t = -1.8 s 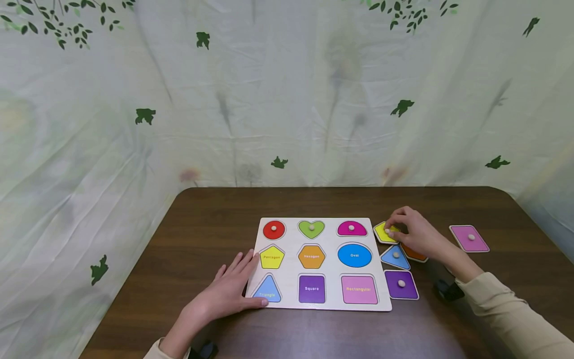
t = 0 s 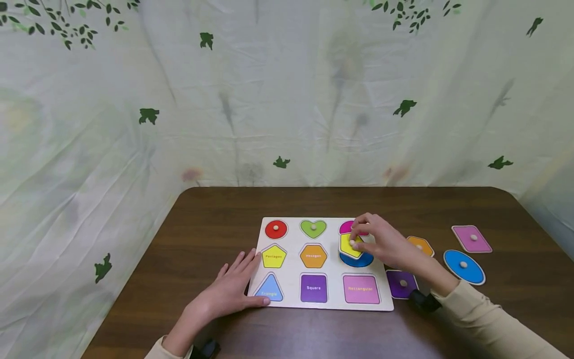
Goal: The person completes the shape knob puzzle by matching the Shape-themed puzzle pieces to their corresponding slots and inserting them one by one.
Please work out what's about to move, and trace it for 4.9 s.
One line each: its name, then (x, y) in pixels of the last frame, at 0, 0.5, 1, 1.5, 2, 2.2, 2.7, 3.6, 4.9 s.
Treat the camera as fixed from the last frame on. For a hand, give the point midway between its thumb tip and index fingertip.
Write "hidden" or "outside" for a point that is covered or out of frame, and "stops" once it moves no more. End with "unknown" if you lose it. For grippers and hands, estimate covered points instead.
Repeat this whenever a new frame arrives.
yellow pentagon puzzle piece: (352, 245) (336, 251) (323, 251) (314, 252) (304, 252) (299, 251) (283, 254) (273, 257) (274, 256)
right hand: (343, 246) (328, 253) (317, 253) (306, 254) (295, 253) (291, 253) (274, 253) (264, 256) (278, 254)

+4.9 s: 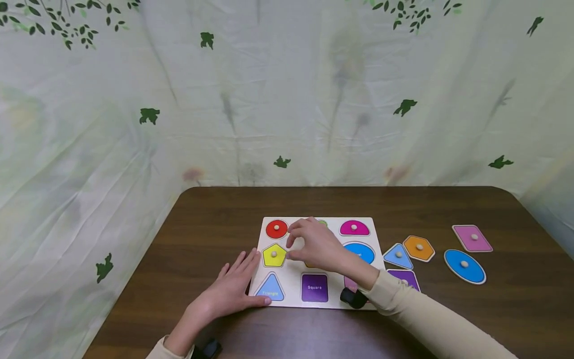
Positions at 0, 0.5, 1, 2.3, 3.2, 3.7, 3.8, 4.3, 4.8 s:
right hand: (279, 254) (301, 255) (322, 258) (371, 253) (404, 248) (410, 249) (410, 249) (412, 248) (404, 246)

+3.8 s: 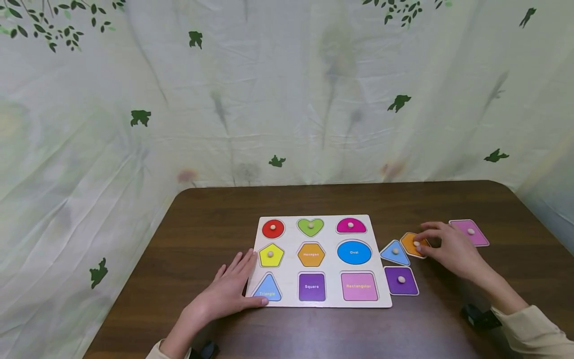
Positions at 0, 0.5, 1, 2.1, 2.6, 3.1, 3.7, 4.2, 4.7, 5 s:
orange hexagon puzzle piece: (415, 244) (416, 244) (408, 242) (376, 245) (358, 247) (342, 250) (325, 253) (316, 254) (311, 254) (310, 254)
right hand: (406, 245) (408, 244) (400, 243) (367, 247) (348, 248) (333, 252) (316, 255) (307, 255) (301, 254) (301, 255)

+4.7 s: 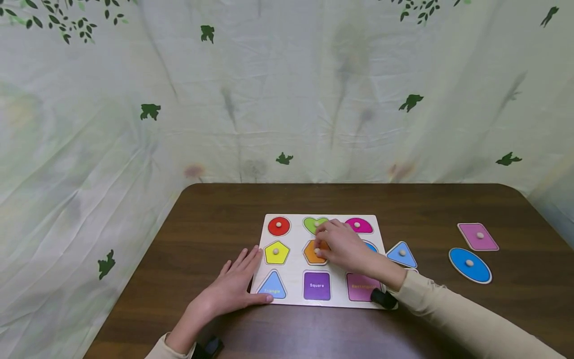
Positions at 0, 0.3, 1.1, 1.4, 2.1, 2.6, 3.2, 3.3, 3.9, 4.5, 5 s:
right hand: (307, 252) (306, 253) (310, 252) (318, 250) (342, 241) (362, 247) (384, 254) (388, 254) (421, 262) (444, 266) (457, 260)

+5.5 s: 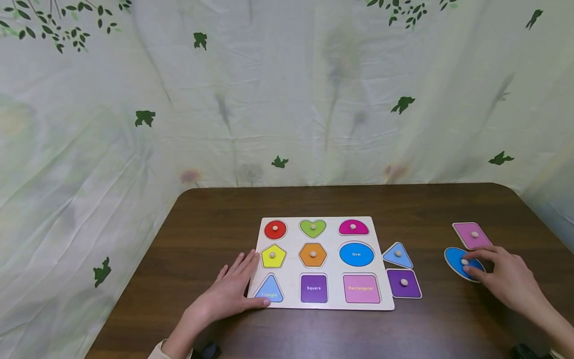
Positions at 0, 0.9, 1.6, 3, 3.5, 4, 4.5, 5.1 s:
blue oval puzzle piece: (465, 264) (451, 262) (420, 252) (374, 251) (363, 252) (356, 252) stops
right hand: (453, 264) (440, 262) (412, 254) (366, 255) (354, 253) (347, 253) (346, 255) (377, 250)

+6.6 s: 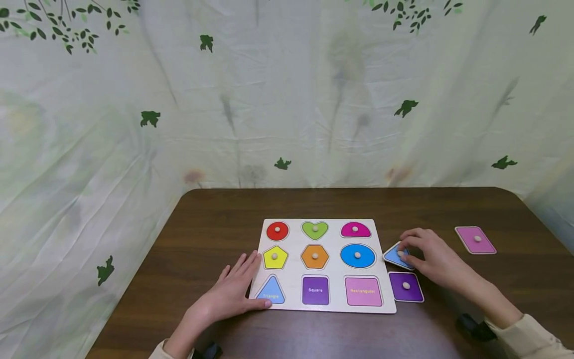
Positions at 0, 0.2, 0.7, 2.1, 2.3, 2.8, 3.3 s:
light blue triangle puzzle piece: (398, 256) (396, 256) (382, 259) (325, 277) (316, 278) (302, 279) (284, 282)
right hand: (391, 256) (388, 257) (373, 261) (316, 278) (307, 279) (292, 280) (276, 283)

